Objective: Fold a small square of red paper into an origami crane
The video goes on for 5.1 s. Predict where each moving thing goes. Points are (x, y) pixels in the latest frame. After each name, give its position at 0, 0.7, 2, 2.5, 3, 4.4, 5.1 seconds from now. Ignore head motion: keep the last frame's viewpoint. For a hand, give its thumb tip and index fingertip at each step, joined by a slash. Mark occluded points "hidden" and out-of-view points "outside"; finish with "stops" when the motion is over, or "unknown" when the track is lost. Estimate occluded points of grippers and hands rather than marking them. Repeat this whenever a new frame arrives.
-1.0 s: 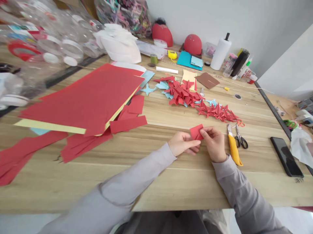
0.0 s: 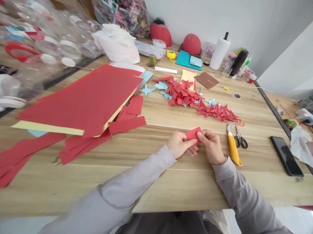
small red paper square: (194, 135) (194, 135) (197, 133) (198, 132) (201, 130) (204, 128) (199, 130)
left hand: (201, 141)/(198, 145) (203, 144)/(200, 141) (201, 141)/(199, 139) (200, 140)/(197, 140) (190, 141)/(194, 137) (198, 136)/(194, 137) (200, 140)/(196, 140)
right hand: (198, 133)/(199, 140) (197, 134)/(201, 142) (196, 134)/(197, 139) (199, 132)/(200, 140) (204, 128)/(204, 139) (207, 126)/(206, 136) (202, 129)/(201, 139)

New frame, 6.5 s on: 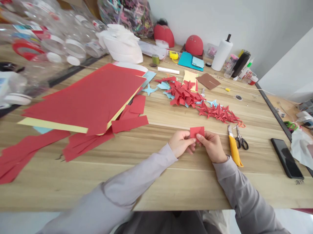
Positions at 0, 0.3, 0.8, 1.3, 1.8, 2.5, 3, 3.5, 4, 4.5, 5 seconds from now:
left hand: (200, 140)/(197, 142) (200, 140)/(197, 141) (199, 136)/(195, 140) (195, 129)/(192, 133) (197, 132)/(193, 131) (196, 132)/(192, 132) (197, 134)/(193, 133) (198, 134)/(194, 133) (197, 132)/(195, 127) (195, 134)/(197, 130) (192, 128)/(195, 125)
right hand: (197, 135)/(197, 142) (203, 130)/(198, 140) (203, 131)/(200, 139) (199, 133)/(199, 136) (201, 132)/(199, 127) (199, 135)/(196, 131) (198, 137)/(195, 134) (196, 137)/(199, 131) (199, 135)/(197, 133) (200, 135)/(199, 130) (197, 137)/(195, 131)

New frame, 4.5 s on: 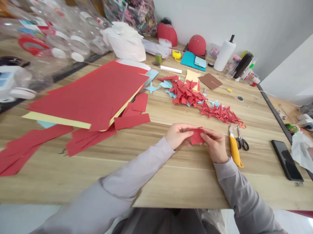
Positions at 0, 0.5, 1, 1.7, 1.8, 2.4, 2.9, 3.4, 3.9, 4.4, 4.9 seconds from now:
left hand: (196, 133)/(198, 129) (194, 128)/(196, 125) (197, 130)/(196, 127) (197, 132)/(194, 122) (197, 132)/(195, 123) (197, 130)/(196, 126) (198, 136)/(198, 128) (197, 134)/(195, 130) (196, 133)/(197, 130) (192, 135)/(195, 134) (195, 134)/(196, 132)
right hand: (201, 135)/(200, 129) (199, 136)/(196, 131) (198, 137)/(196, 133) (197, 139)/(198, 133) (199, 137)/(201, 129) (197, 138)/(197, 131) (200, 134)/(202, 129) (198, 136)/(197, 132) (198, 137)/(196, 131) (198, 138)/(198, 136) (200, 137)/(201, 135)

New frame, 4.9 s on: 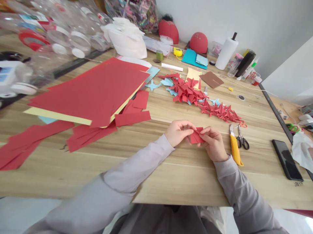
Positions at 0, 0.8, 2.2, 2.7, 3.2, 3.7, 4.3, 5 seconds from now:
right hand: (200, 135)/(202, 134) (200, 134)/(199, 133) (197, 133)/(197, 130) (195, 135)/(194, 135) (194, 136)/(193, 138) (195, 136)/(194, 138) stops

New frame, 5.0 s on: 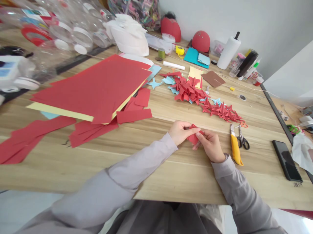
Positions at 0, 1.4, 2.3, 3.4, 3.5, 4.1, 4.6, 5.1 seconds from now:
small red paper square: (194, 136) (194, 137) (192, 137) (201, 136) (201, 136) (205, 135) stops
right hand: (197, 133)/(195, 138) (196, 134)/(196, 139) (196, 136)/(196, 139) (199, 132)/(198, 134) (199, 132)/(199, 134) (200, 132)/(202, 137) (203, 130)/(203, 135) (203, 131)/(203, 136)

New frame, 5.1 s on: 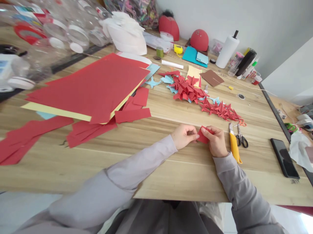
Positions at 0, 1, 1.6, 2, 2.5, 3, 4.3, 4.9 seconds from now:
small red paper square: (204, 135) (204, 136) (205, 134) (203, 128) (200, 124) (199, 127) (196, 126) (196, 126)
left hand: (203, 137)/(197, 139) (203, 139)/(198, 139) (203, 138)/(199, 142) (203, 133)/(196, 137) (201, 129)/(194, 133) (203, 134)/(199, 135) (199, 127)/(197, 126) (200, 127)/(198, 128)

